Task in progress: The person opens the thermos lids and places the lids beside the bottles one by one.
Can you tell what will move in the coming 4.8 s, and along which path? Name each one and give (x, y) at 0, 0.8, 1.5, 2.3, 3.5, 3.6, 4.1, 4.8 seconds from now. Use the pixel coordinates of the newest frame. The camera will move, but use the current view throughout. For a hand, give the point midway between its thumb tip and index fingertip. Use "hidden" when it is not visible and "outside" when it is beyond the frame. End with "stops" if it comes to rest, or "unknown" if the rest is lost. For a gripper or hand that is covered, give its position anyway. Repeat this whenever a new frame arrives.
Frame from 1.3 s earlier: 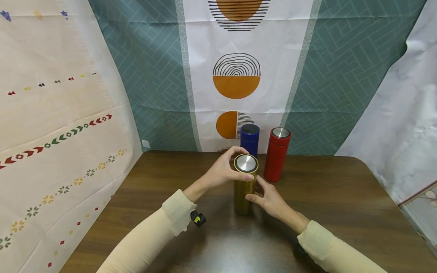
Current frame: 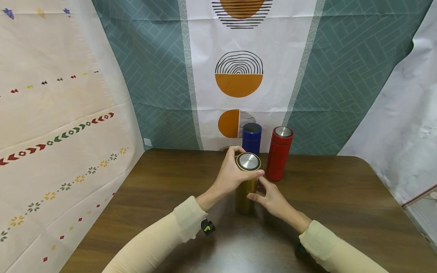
gold thermos lid: (249, 164) (248, 165) (248, 166) (245, 156) (237, 146) (236, 147) (234, 147) (204, 145)
gold thermos bottle: (246, 192) (246, 192) (245, 193) (245, 192) (246, 189) (246, 189) (246, 189) (237, 170)
left hand: (251, 161) (254, 162) (249, 164) (246, 154) (240, 143) (239, 144) (231, 143) (200, 143)
right hand: (245, 184) (246, 185) (245, 187) (245, 186) (246, 186) (246, 186) (246, 187) (236, 167)

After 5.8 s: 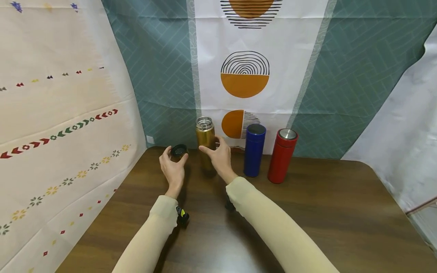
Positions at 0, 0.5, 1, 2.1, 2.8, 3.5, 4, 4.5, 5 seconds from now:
gold thermos lid: (179, 152) (175, 155) (179, 162) (183, 165) stops
gold thermos bottle: (207, 145) (200, 145) (198, 148) stops
left hand: (177, 150) (175, 154) (178, 159) (175, 149) (219, 148) (245, 163) (242, 157) (241, 151) (244, 148)
right hand: (204, 141) (197, 143) (196, 146) (208, 144) (242, 159) (271, 174) (272, 169) (268, 158) (265, 151)

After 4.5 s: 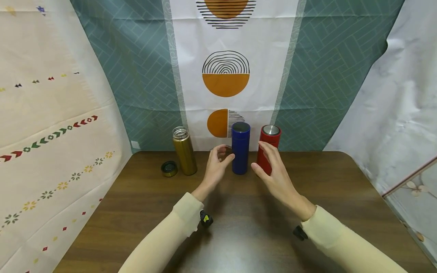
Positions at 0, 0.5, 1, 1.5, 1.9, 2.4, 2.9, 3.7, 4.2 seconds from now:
blue thermos bottle: (240, 154) (240, 154) (240, 154) (240, 154) (240, 154) (238, 157) (241, 175) (239, 192) (239, 195)
blue thermos lid with black top: (241, 130) (241, 130) (241, 130) (241, 130) (241, 129) (239, 132) (243, 149) (242, 168) (240, 170)
left hand: (228, 150) (230, 147) (234, 145) (236, 143) (239, 145) (238, 148) (241, 164) (240, 183) (241, 187)
right hand: (253, 154) (250, 148) (247, 141) (246, 140) unknown

